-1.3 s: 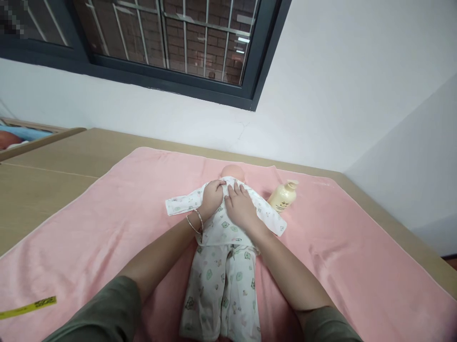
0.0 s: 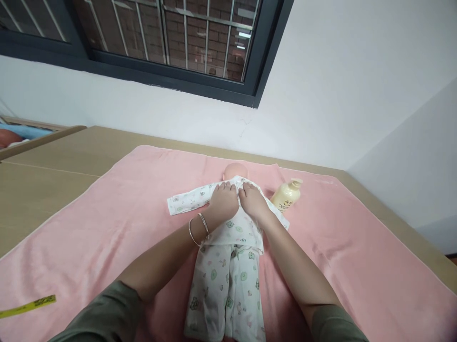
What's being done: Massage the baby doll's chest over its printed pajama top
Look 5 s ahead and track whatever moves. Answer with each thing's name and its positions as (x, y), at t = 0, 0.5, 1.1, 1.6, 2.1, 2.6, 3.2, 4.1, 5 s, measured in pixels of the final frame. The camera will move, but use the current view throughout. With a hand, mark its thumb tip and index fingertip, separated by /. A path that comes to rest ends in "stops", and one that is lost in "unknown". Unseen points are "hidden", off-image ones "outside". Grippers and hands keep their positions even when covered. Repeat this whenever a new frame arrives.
right hand: (241, 187)/(239, 187) (241, 188)/(238, 188) (239, 191)/(236, 190) (236, 197)/(237, 188) (239, 188)/(241, 180) stops

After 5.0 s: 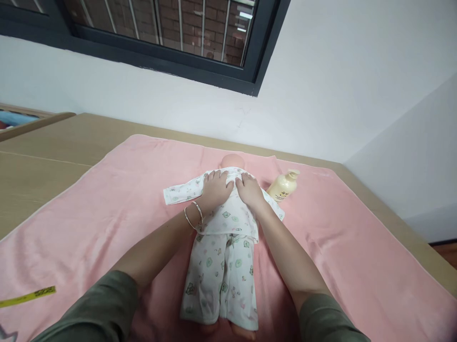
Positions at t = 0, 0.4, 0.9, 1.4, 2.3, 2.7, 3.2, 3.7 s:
right hand: (237, 177)/(239, 174) (236, 178)/(239, 172) (238, 178)/(239, 171) (240, 176)/(237, 171) (237, 176)/(237, 169) (233, 178)/(233, 169) (233, 179)/(233, 169) (280, 167)/(277, 152)

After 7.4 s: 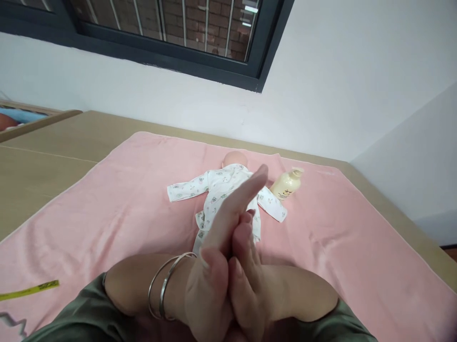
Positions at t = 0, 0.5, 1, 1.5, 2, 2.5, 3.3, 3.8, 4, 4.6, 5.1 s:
baby doll in printed pajamas: (225, 204) (225, 204) (225, 204) (226, 221) stops

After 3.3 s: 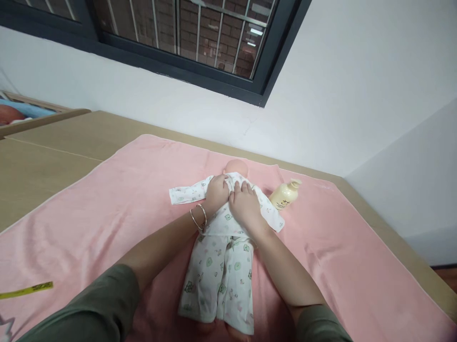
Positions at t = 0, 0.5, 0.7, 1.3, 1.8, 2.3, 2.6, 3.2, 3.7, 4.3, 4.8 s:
left hand: (223, 181)/(229, 177) (233, 184)/(233, 183) (232, 181)/(232, 182) (232, 184)/(233, 184) (235, 187)/(234, 185) (234, 187)/(232, 184) (231, 183)/(230, 183) (231, 184)/(230, 187) (233, 191)/(232, 192) (231, 183)/(232, 182) (234, 185)/(235, 181)
right hand: (232, 191)/(237, 180) (241, 184)/(243, 179) (236, 190)/(237, 180) (238, 186)/(238, 180) (240, 183)/(239, 181) (240, 183)/(237, 182) (236, 188)/(239, 183) (238, 190)/(235, 190) (241, 185)/(239, 185) stops

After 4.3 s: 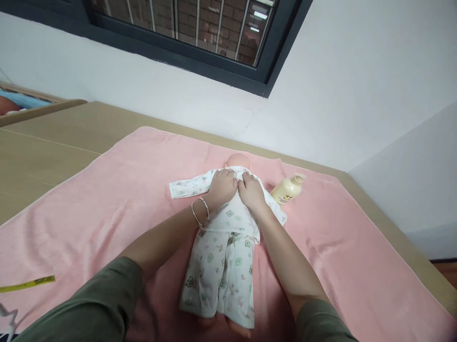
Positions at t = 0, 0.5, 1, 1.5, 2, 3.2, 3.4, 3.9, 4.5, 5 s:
left hand: (233, 177)/(234, 176) (236, 180)/(237, 176) (240, 186)/(243, 179) (235, 178)/(236, 172) (232, 176)/(235, 179) (234, 177)/(234, 172) (233, 177)/(233, 171) (234, 180)/(236, 174) (236, 182)/(237, 174) (230, 175)/(236, 177)

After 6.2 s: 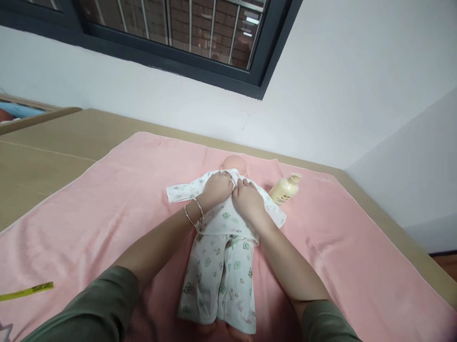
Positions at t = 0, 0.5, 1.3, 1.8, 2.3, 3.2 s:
left hand: (230, 182)/(231, 183) (230, 180)/(231, 175) (227, 179)/(230, 177) (232, 181)/(232, 176) (273, 161)/(282, 164) (258, 174)/(268, 178)
right hand: (237, 185)/(239, 179) (240, 180)/(241, 172) (234, 183)/(230, 172) (253, 183)/(242, 168) (309, 186)/(298, 167) (294, 183)/(288, 180)

